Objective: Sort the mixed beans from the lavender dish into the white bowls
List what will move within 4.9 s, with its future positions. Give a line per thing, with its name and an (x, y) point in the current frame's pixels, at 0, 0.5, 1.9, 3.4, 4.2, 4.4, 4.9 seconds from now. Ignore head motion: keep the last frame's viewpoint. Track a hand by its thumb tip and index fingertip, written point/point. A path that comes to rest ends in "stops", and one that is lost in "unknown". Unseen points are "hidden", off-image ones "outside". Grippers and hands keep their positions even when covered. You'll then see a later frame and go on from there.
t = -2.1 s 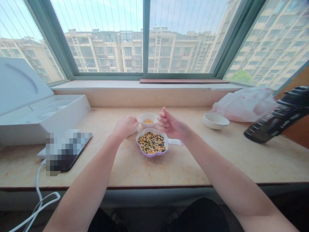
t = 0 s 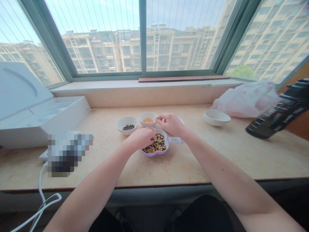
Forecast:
black bean: hidden hidden hidden hidden (158, 113) (160, 111) (153, 118)
left hand: (151, 140)/(151, 146) (152, 138)/(151, 142) (138, 106)/(137, 113) (137, 125)/(138, 127) (140, 126)/(142, 128) (145, 127)/(145, 129) (153, 123)/(153, 119)
right hand: (156, 121)/(155, 123) (156, 121)/(155, 124) (157, 121)/(156, 123) (147, 141)/(147, 144) (156, 112)/(155, 118) (158, 110)/(157, 117) (153, 119)/(153, 122)

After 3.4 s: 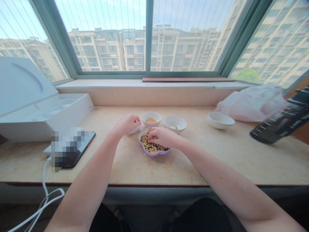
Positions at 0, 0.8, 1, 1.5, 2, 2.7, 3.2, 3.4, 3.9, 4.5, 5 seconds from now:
black bean: hidden (162, 113) (164, 111) (156, 117) (156, 120) hidden hidden hidden hidden hidden hidden
left hand: (140, 124)/(141, 126) (143, 125)/(145, 127) (147, 126)/(148, 129) (156, 123)/(156, 119) (154, 120)/(153, 121) (131, 124)/(131, 126) (140, 124)/(140, 126) (145, 125)/(145, 127) (146, 126)/(146, 129) (149, 128)/(149, 131) (150, 128)/(149, 132)
right hand: (149, 141)/(149, 144) (160, 112)/(158, 118) (162, 110)/(161, 117) (156, 118)/(156, 122) (155, 120)/(154, 127) (154, 143)/(151, 144) (150, 143)/(150, 145) (152, 142)/(150, 144) (154, 142)/(152, 144) (151, 143)/(153, 146) (156, 144)/(154, 144)

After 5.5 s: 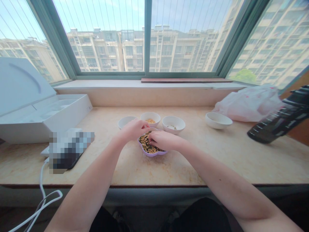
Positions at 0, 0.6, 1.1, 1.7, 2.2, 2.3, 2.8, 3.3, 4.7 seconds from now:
small pale bean: hidden hidden (159, 118) (154, 122) (160, 115) (166, 108) (174, 118) hidden hidden
left hand: (150, 129)/(148, 133) (146, 127)/(146, 129) (148, 128)/(147, 131) (149, 128)/(148, 131) (149, 129)/(148, 132) (149, 129)/(149, 132) (150, 133)/(150, 136) (153, 139)/(154, 144) (148, 113)/(147, 114)
right hand: (150, 143)/(154, 146) (158, 116)/(163, 122) (161, 117)/(164, 124) (153, 123)/(156, 125) (160, 114)/(162, 117) (166, 108)/(165, 113) (177, 120)/(173, 121) (171, 122)/(169, 123) (159, 122)/(159, 125)

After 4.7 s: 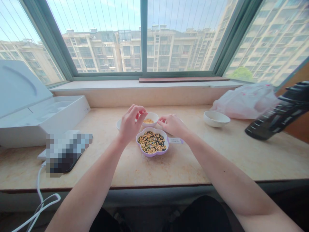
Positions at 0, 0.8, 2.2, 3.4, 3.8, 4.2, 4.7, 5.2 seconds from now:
left hand: (146, 113)/(145, 114) (145, 109)/(143, 114) (147, 124)/(146, 128) (146, 122)/(148, 124) stops
right hand: (158, 122)/(157, 124) (156, 124)/(156, 126) (155, 141)/(152, 143) (152, 140)/(153, 145) (151, 148)/(153, 147) (150, 145)/(155, 147) (150, 136)/(151, 140) (151, 135)/(150, 135)

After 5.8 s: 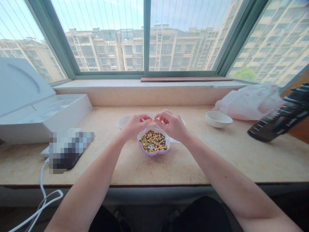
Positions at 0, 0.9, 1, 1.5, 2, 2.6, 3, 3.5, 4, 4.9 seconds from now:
left hand: (150, 121)/(153, 123) (155, 119)/(156, 118) (156, 119)/(156, 119) (142, 116)/(142, 117) (129, 124)/(131, 127) (136, 123)/(137, 125) (143, 123)/(144, 125) (146, 124)/(147, 125) (146, 124)/(147, 125) (148, 136)/(149, 141)
right hand: (155, 121)/(154, 121) (153, 118)/(156, 123) (153, 118)/(156, 123) (152, 119)/(152, 124) (153, 134)/(153, 136) (151, 141)/(149, 143) (151, 141)/(151, 143) (151, 127)/(152, 131) (159, 114)/(160, 120) (156, 119)/(154, 120)

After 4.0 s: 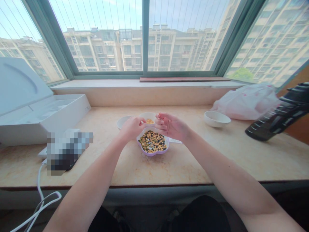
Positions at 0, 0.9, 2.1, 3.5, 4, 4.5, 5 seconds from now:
left hand: (145, 124)/(146, 125) (148, 136)/(148, 141) (153, 139)/(153, 143) (149, 116)/(149, 115) (146, 120)/(148, 119) (147, 124)/(149, 125) (147, 125)/(149, 126)
right hand: (158, 114)/(159, 120) (155, 119)/(154, 120) (156, 122)/(154, 124) (156, 123)/(154, 124) (156, 129)/(152, 129) (153, 140)/(151, 141) (152, 138)/(153, 143)

